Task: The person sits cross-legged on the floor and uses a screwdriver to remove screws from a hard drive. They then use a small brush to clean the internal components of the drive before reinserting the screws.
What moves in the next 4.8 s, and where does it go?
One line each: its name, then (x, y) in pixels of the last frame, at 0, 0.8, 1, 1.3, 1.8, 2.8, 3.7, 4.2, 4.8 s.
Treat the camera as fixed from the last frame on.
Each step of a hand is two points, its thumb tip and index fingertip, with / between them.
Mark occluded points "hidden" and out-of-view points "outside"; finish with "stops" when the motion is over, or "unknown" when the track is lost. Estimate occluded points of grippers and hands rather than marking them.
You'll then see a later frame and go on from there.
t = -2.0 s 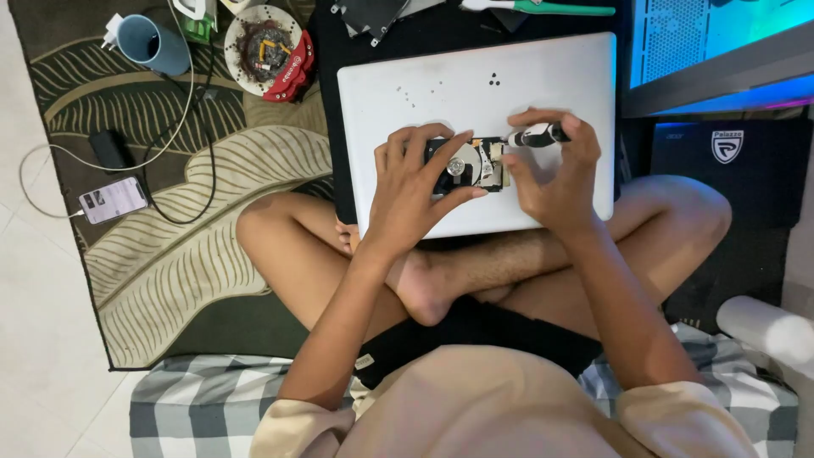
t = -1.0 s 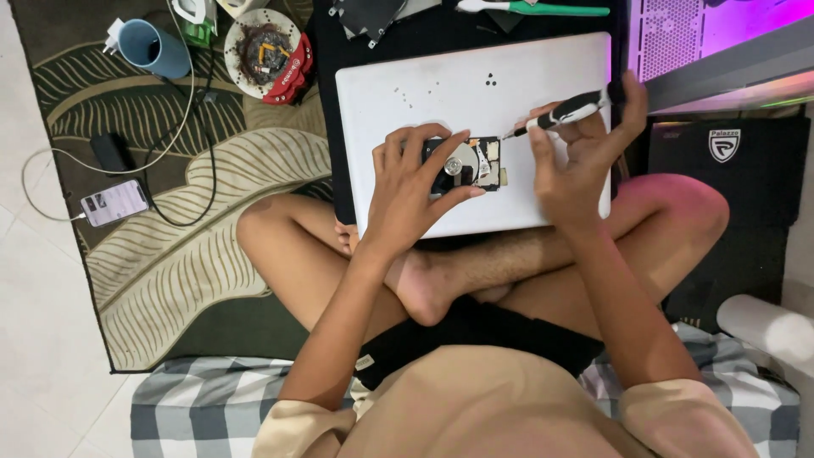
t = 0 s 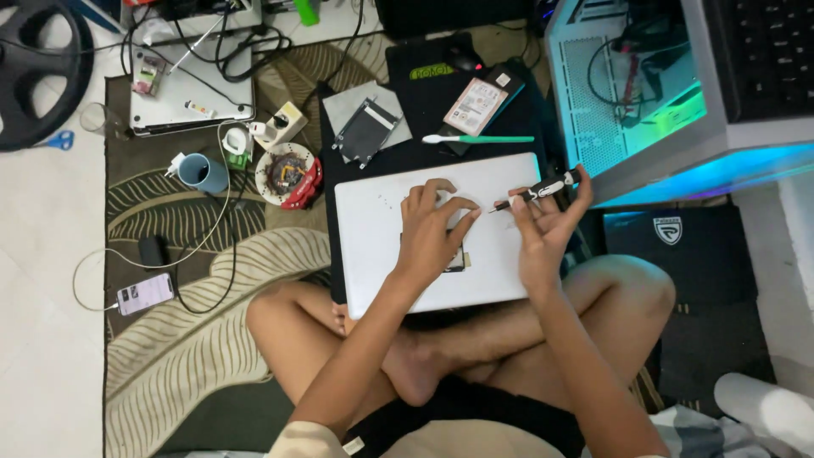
black and white screwdriver: (542, 190) (540, 191) (532, 190) (513, 204) (489, 218) (472, 242) (461, 244) (474, 240) (480, 238)
left hand: (478, 214)/(472, 212) (474, 209)/(476, 202) (439, 218)/(428, 201) (435, 266)/(419, 230) (447, 269)/(430, 226) (446, 269)/(430, 227) (445, 272)/(440, 238) stops
right hand: (520, 200)/(586, 171) (516, 201)/(584, 168) (511, 203)/(576, 168) (490, 219)/(549, 184) (467, 230)/(513, 191) (458, 255)/(477, 233) (448, 257)/(465, 227) (457, 249)/(488, 218) (474, 249)/(501, 223)

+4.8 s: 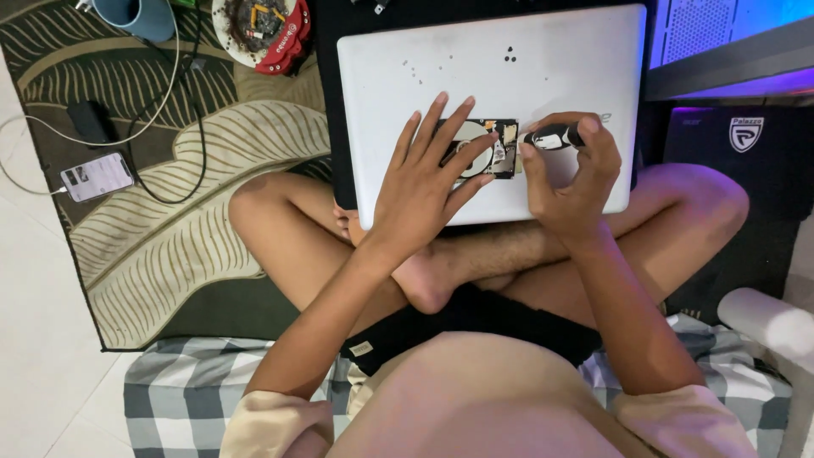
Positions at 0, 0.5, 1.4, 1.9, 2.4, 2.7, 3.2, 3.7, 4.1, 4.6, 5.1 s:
black and white screwdriver: (555, 136) (562, 126) (577, 134) (568, 117) (568, 116) (570, 118) (571, 121) (570, 119) (567, 115) (569, 120) (573, 123)
left hand: (495, 176)/(499, 134) (493, 172)/(499, 126) (497, 171)/(509, 130) (495, 168)/(505, 131) (494, 159)/(494, 134) (495, 173)/(508, 129) (498, 171)/(508, 128) (497, 167)/(502, 128) (496, 167)/(504, 126) (494, 165)/(504, 126) (492, 158)/(499, 134)
right hand: (536, 149)/(600, 116) (532, 135)/(597, 108) (542, 137)/(611, 101) (539, 132)/(595, 91) (536, 133)/(592, 91) (538, 129)/(594, 96) (539, 130)/(599, 97) (539, 132)/(595, 97) (536, 131)/(591, 90) (536, 131)/(592, 98) (541, 131)/(599, 99)

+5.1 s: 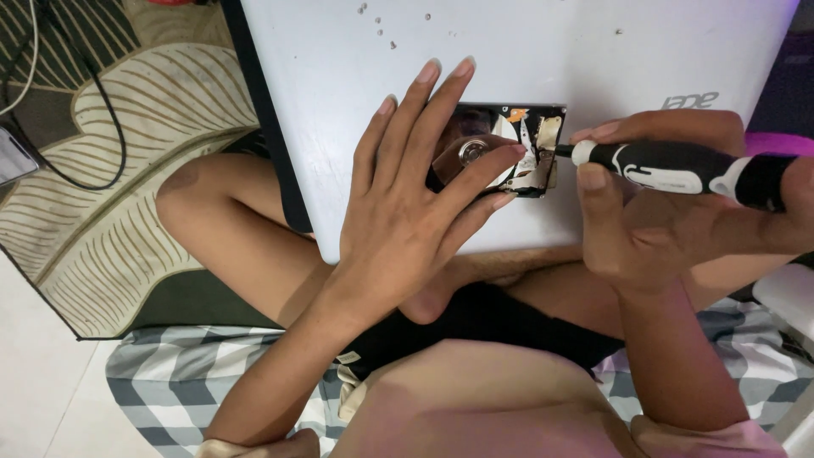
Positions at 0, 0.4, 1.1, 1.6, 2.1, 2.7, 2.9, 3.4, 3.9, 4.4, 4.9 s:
open hard drive: (495, 149) (494, 148) (494, 148) (493, 148) (493, 152) (485, 180) (487, 187) (490, 194) (490, 197) (489, 198) (498, 193)
black and white screwdriver: (672, 168) (673, 167) (670, 169) (669, 166) (641, 190) (604, 187) (591, 188) (592, 157) (604, 148) (613, 157) (642, 138)
left hand: (511, 187)/(523, 146) (511, 188)/(528, 142) (511, 184)/(507, 118) (509, 185)/(527, 140) (515, 191)/(471, 96) (516, 214)/(482, 119) (513, 217)/(485, 127) (518, 222)/(483, 134) stops
right hand: (597, 148)/(766, 168) (593, 151)/(766, 168) (594, 158)/(767, 175) (599, 151)/(757, 172) (612, 164)/(747, 222) (538, 164)/(682, 211) (575, 180)/(644, 188) (563, 162)/(636, 149) (564, 161)/(655, 136) (579, 171)/(667, 137) (585, 162)/(716, 102)

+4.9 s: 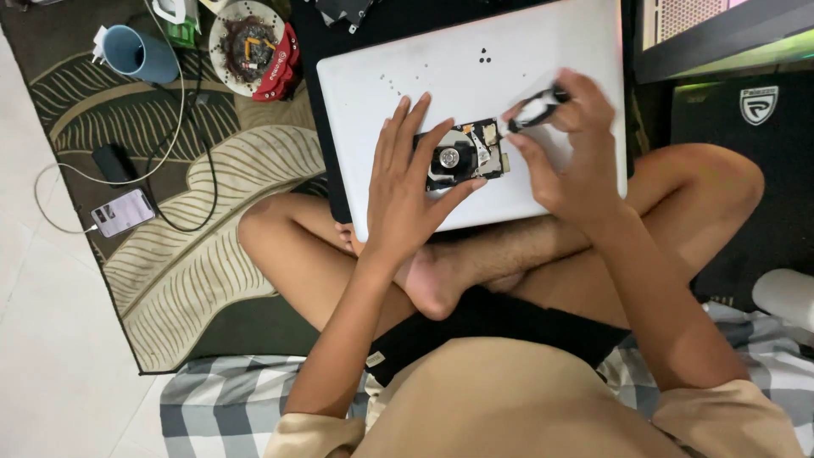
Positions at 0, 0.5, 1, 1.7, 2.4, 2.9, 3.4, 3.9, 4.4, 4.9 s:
open hard drive: (462, 154) (468, 141) (489, 139) (489, 139) (469, 181) (500, 280) (499, 293) (496, 290) stops
black and white screwdriver: (535, 109) (658, 109) (675, 134) (685, 204) (535, 183) (601, 249) (608, 259) (605, 263) (546, 263) (538, 268)
tiny silver screw: hidden (545, 145) (556, 161) (539, 126) (523, 95) stops
left hand: (481, 181)/(452, 122) (482, 175)/(467, 116) (550, 162)/(550, 154) (526, 109)/(524, 89) (504, 204)/(466, 144) (487, 260)/(495, 222) (489, 272)/(492, 241) (488, 263)/(487, 230) (476, 256)/(491, 224) (478, 259)/(491, 222)
right hand: (514, 135)/(558, 79) (614, 126)/(742, 74) (623, 149)/(749, 103) (668, 212)/(754, 179) (505, 180)/(505, 186) (561, 246)/(567, 265) (568, 257)/(572, 272) (553, 249)/(563, 224) (526, 234)/(517, 222) (543, 232)/(506, 225)

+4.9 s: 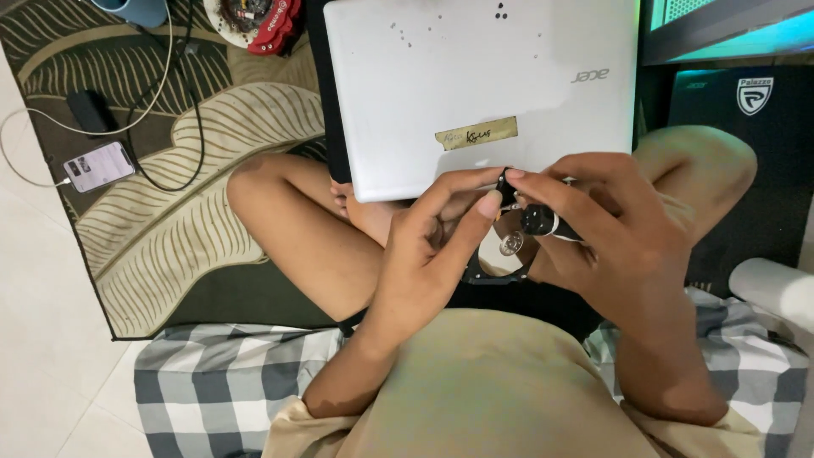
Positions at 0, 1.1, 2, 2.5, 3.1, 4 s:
open hard drive: (505, 233) (512, 237) (510, 237) (506, 234) (506, 235) (513, 261)
black and white screwdriver: (548, 223) (636, 191) (628, 187) (645, 181) (663, 179) (694, 209)
left hand: (491, 207)/(504, 173) (523, 226)/(530, 177) (518, 227)/(527, 177) (518, 228)/(525, 169) (516, 231)/(520, 176) (522, 265)/(528, 197)
right hand: (555, 188)/(520, 176) (550, 198)/(568, 179) (558, 192)/(573, 169) (566, 181)/(591, 168) (580, 179)/(610, 161) (604, 206)/(640, 193)

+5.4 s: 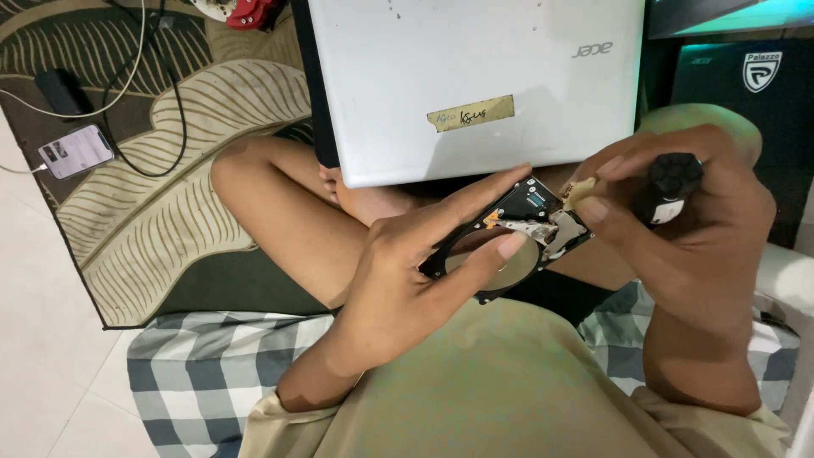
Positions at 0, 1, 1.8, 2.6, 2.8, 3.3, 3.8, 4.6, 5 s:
open hard drive: (506, 239) (495, 232) (487, 231) (485, 233) (489, 231) (488, 236) (494, 241) (506, 255) (506, 261)
black and white screwdriver: (672, 187) (632, 198) (610, 198) (609, 200) (607, 198) (602, 201) (603, 190) (616, 181) (629, 199)
left hand: (513, 243)/(520, 172) (507, 227)/(519, 171) (503, 221)/(498, 170) (505, 227)/(495, 176) (504, 221)/(500, 170) (510, 226)/(493, 182) (502, 218)/(493, 177) (488, 227)/(502, 186) (499, 238)/(500, 195)
right hand: (584, 194)/(613, 168) (548, 190)/(588, 167) (535, 191)/(566, 173) (531, 193)/(566, 173) (533, 188)/(565, 171) (529, 200)/(559, 174) (534, 179)/(562, 166) (545, 177)/(570, 167) (546, 197)/(574, 174)

